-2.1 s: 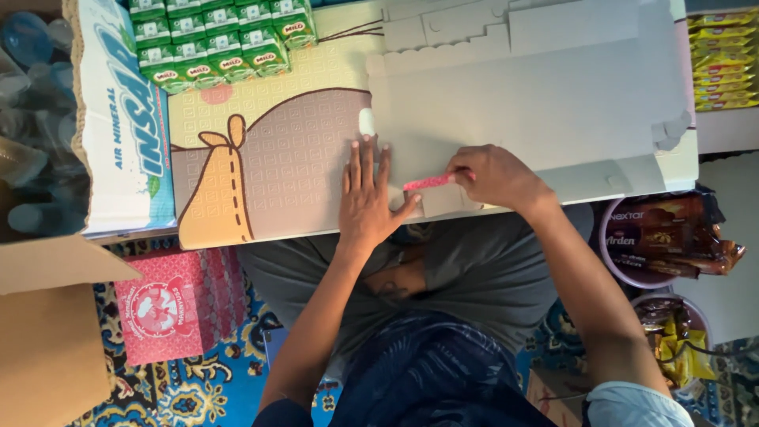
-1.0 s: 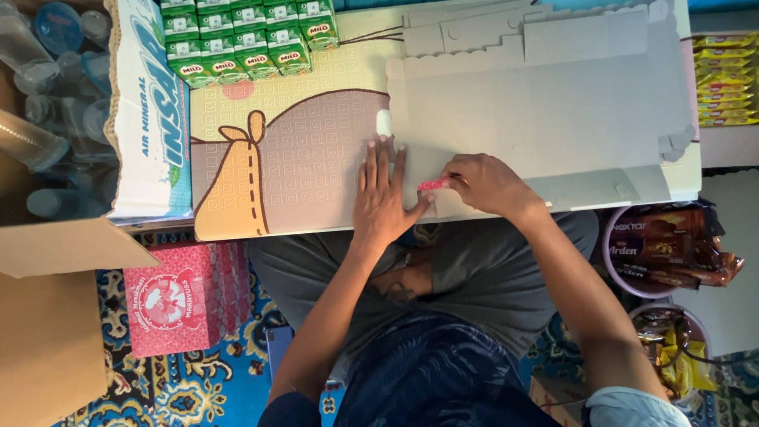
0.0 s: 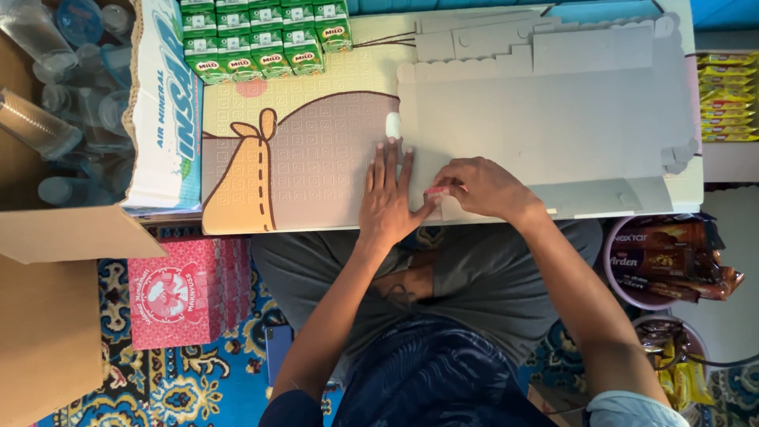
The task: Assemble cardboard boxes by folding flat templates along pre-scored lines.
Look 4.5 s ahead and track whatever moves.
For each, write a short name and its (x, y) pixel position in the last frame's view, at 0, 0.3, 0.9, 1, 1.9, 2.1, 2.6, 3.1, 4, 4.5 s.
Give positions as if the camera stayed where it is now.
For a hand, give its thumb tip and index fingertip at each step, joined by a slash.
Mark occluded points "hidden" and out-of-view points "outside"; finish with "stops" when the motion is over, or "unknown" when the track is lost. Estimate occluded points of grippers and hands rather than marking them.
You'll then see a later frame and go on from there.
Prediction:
left hand: (436, 199)/(412, 152) (435, 199)/(412, 151) (438, 206)/(411, 151) (440, 208)/(411, 150) (446, 210)/(411, 150) (444, 210)/(410, 151) (454, 201)/(449, 190) (446, 181)/(447, 176) stops
right hand: (445, 188)/(443, 188) (442, 187)/(442, 190) (431, 203)/(428, 192) (427, 197)/(429, 190) (452, 189)/(455, 187) (474, 201)/(473, 185) (502, 188)/(501, 182) (495, 181)/(498, 184) (467, 189)/(472, 179) (467, 184)/(469, 173)

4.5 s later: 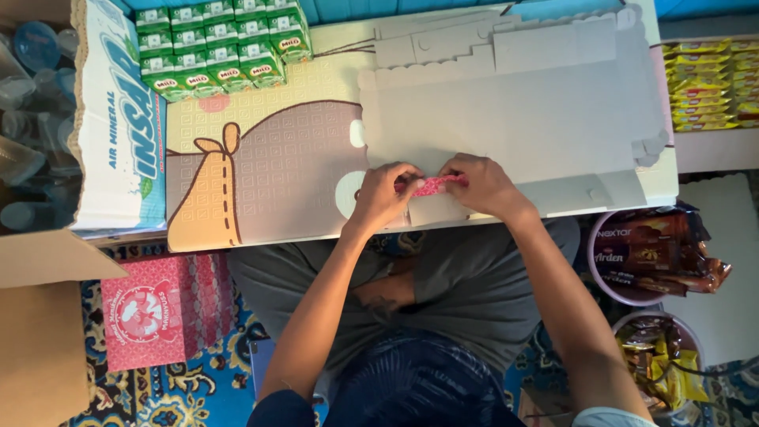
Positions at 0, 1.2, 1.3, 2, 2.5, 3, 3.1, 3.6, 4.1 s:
flat cardboard box template, grey with pink underside: (510, 128) (502, 119) (502, 114) (510, 113) (516, 106) (514, 103) stops
left hand: (422, 183)/(423, 178) (383, 190)/(386, 181) (386, 188)/(384, 184) (385, 184)/(380, 187) (393, 175)/(387, 179) (396, 179)/(390, 178) stops
right hand: (444, 189)/(445, 178) (425, 184)/(424, 182) (430, 188)/(426, 178) (464, 171)/(468, 168) (451, 184)/(456, 173) (448, 168)/(449, 167) (446, 174)/(444, 166) (432, 176)/(433, 173) (419, 181)/(422, 175)

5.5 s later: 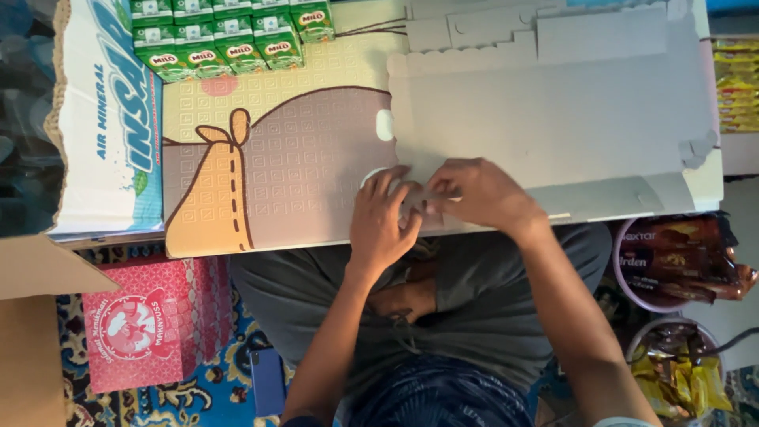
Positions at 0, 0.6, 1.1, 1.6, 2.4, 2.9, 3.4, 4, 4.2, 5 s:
left hand: (413, 207)/(417, 191) (423, 195)/(410, 198) (419, 189)/(404, 193) (421, 187)/(407, 193) (408, 187)/(405, 185) (406, 213)/(408, 195) (419, 215)/(407, 199) (419, 193)/(416, 188) (416, 203)/(416, 195) (412, 195)/(409, 191)
right hand: (431, 209)/(435, 191) (485, 186)/(487, 183) (476, 194)/(477, 180) (462, 183)/(463, 184) (433, 184)/(436, 180) (462, 285)/(471, 262) (430, 272)/(446, 249) (436, 263)/(446, 255) (426, 271)/(441, 253) (428, 289)/(438, 266)

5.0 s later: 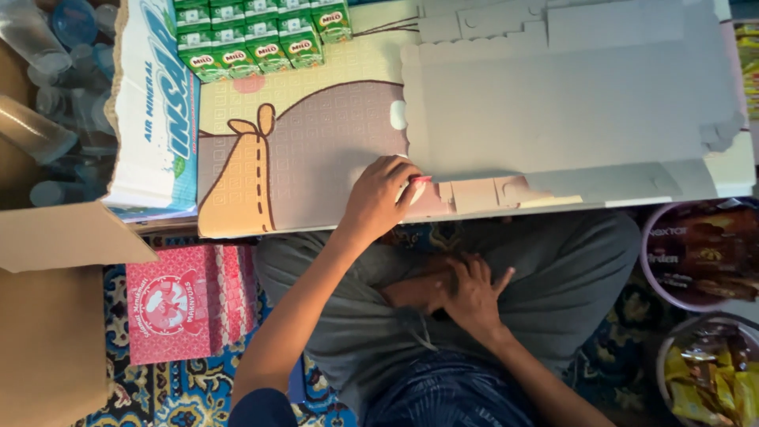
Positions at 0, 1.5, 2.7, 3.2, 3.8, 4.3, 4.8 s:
left hand: (419, 184)/(417, 180) (425, 187)/(427, 186) (433, 189)/(432, 187) (436, 197)/(435, 193) (436, 190)/(434, 190) (437, 194)/(434, 189) (430, 191)/(435, 188)
right hand: (441, 285)/(452, 262) (494, 178)/(490, 176) (475, 188)/(473, 179) (469, 193)/(468, 180) (466, 190)/(467, 183) (472, 186)/(475, 178) (487, 180)/(484, 175)

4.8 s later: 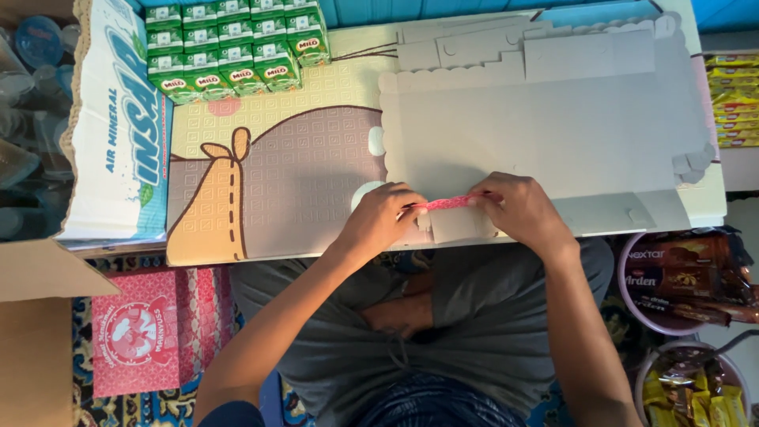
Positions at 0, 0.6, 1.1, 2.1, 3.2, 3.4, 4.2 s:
left hand: (418, 211)/(423, 207) (416, 211)/(425, 204) (419, 216)/(424, 190) (407, 210)/(409, 202) (429, 228)/(431, 206) (465, 226)/(468, 210) (474, 205)/(473, 206)
right hand: (475, 201)/(472, 195) (477, 205)/(473, 197) (480, 196)/(474, 191) (477, 197)/(476, 192) (531, 230)/(541, 199) (544, 245)/(554, 210) (550, 209)/(546, 204)

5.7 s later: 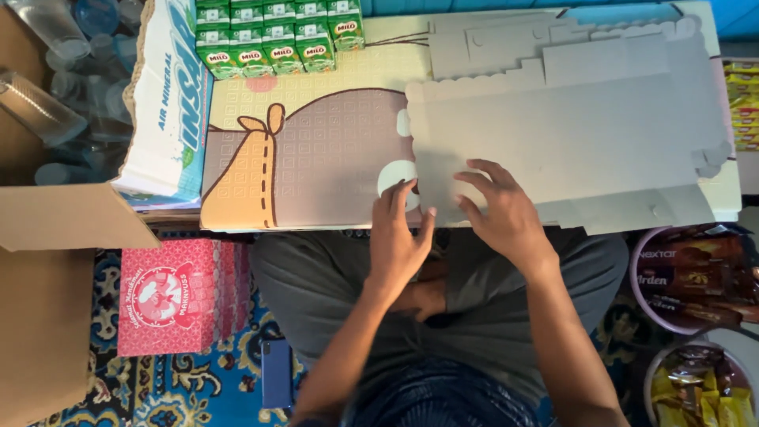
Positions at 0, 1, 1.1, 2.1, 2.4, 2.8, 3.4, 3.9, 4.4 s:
left hand: (429, 210)/(415, 179) (451, 197)/(429, 162) (456, 184)/(434, 150) (443, 177)/(433, 120) (434, 182)/(438, 121) (435, 181)/(444, 119) (439, 178)/(424, 117) (465, 164)/(441, 117) (473, 147)/(446, 98)
right hand: (459, 199)/(455, 176) (437, 133)/(440, 98) (444, 124)/(450, 90) (433, 142)/(437, 98) (437, 145)/(436, 98) (439, 144)/(435, 99) (436, 137)/(430, 98) stops

